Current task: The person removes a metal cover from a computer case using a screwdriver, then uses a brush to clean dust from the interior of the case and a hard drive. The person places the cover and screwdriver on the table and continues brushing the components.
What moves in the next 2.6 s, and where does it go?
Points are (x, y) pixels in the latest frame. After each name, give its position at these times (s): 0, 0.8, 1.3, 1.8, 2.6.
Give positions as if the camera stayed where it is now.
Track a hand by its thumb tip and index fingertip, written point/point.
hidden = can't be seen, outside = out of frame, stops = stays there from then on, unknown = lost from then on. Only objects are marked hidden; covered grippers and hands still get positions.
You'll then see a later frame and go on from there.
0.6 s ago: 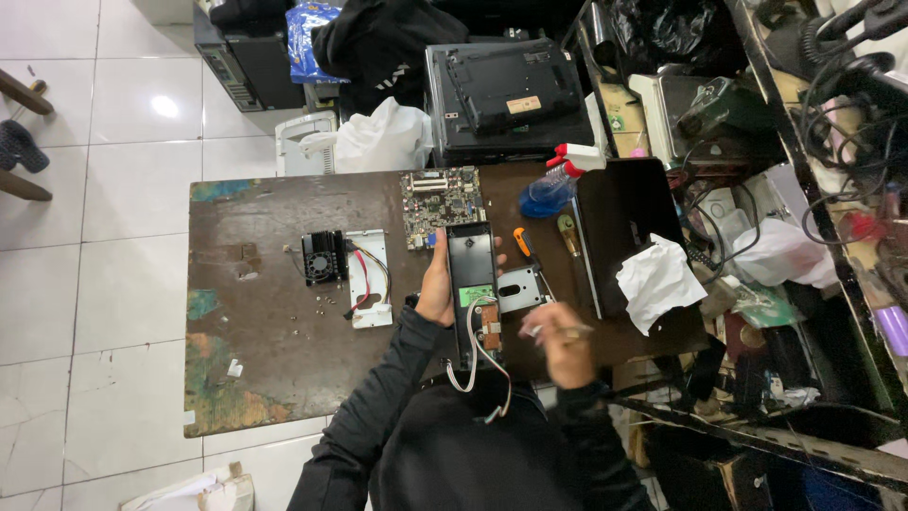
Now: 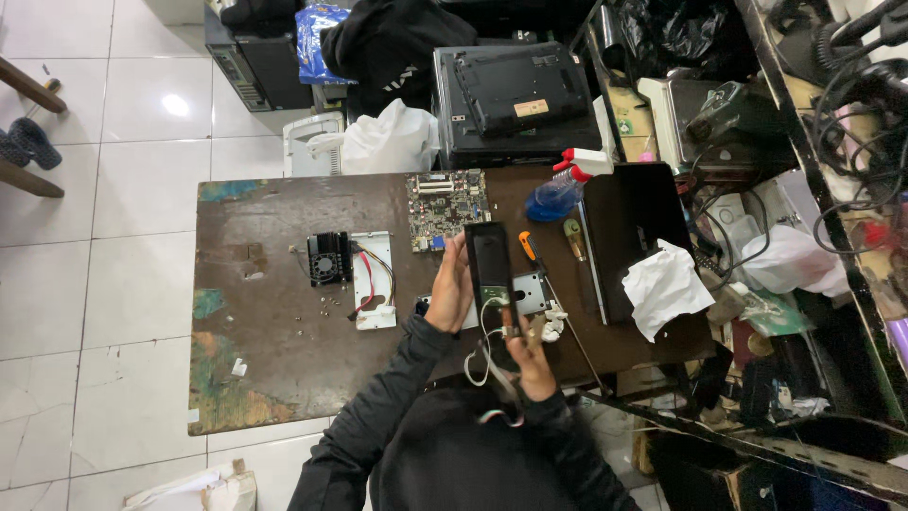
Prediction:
wooden-handled paintbrush: (528, 345) (601, 340) (509, 369) (540, 359) (577, 294)
left hand: (451, 249)/(479, 233) (464, 254)/(510, 253) (464, 245)/(511, 261) (468, 253)/(512, 269) (455, 246)/(501, 248)
right hand: (512, 347)/(504, 320) (600, 350)/(566, 316) (483, 371)/(478, 354) (513, 364)/(508, 348) (563, 296)/(566, 280)

